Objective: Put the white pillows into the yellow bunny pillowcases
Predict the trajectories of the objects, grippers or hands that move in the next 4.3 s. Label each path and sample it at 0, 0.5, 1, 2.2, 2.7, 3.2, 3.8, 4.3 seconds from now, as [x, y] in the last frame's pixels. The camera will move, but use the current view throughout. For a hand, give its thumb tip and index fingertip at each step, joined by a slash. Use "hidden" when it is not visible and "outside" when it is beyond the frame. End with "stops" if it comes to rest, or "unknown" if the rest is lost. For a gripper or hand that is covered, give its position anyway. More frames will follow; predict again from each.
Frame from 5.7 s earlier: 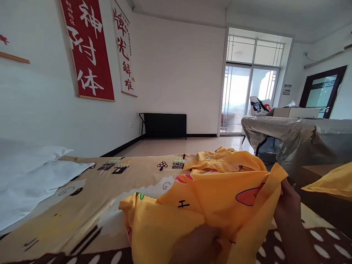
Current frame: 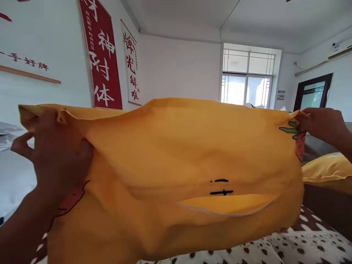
yellow pillowcase with carrot print: [173, 176] [167, 165] [187, 189] [202, 211] [200, 220] [198, 232] [197, 210] [194, 213]
right hand: [302, 115]/[304, 121] [338, 106]/[338, 105] [278, 131]/[285, 133] [278, 227]/[270, 208] unknown

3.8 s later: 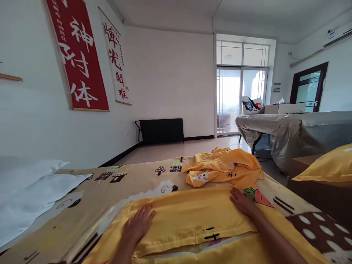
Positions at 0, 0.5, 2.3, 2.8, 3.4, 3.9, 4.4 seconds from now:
yellow pillowcase with carrot print: [195, 227] [191, 231] [196, 251] [194, 251] [199, 251] [197, 228] [196, 236]
left hand: [152, 213]/[150, 207] [134, 216]/[133, 209] unknown
right hand: [231, 197]/[230, 192] [244, 192]/[244, 185] outside/[274, 248] outside/[224, 259] [212, 228]/[206, 218] [238, 200]/[236, 195] [242, 201]/[239, 197]

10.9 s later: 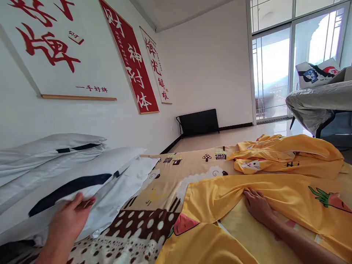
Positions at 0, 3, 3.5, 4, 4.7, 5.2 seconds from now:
yellow pillowcase with carrot print: [253, 220] [205, 203] stops
white pillow with dark stripe: [69, 189] [339, 105] [290, 182] [286, 182] [296, 182] [306, 182]
left hand: [94, 187]/[86, 198] [230, 164]/[228, 160] [228, 193]/[227, 195] [234, 200]/[234, 203] [241, 199]/[239, 192] unknown

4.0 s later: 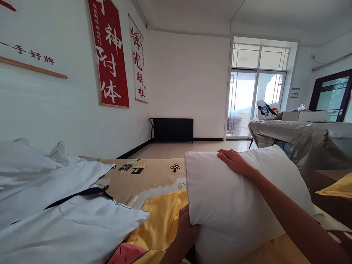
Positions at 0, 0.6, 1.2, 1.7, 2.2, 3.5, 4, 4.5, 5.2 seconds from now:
white pillow with dark stripe: [245, 199] [252, 199] [260, 200] [260, 198] [270, 212] [269, 225] [262, 225] [258, 226] [264, 222]
left hand: [198, 220]/[197, 224] [205, 218]/[203, 211] unknown
right hand: [219, 152]/[219, 161] [238, 181]/[236, 177] [209, 226]/[201, 200] [192, 214]/[181, 202] [198, 202]/[181, 192] [219, 194]/[207, 183] outside/[208, 214] [233, 246]/[211, 230] [226, 254]/[210, 221]

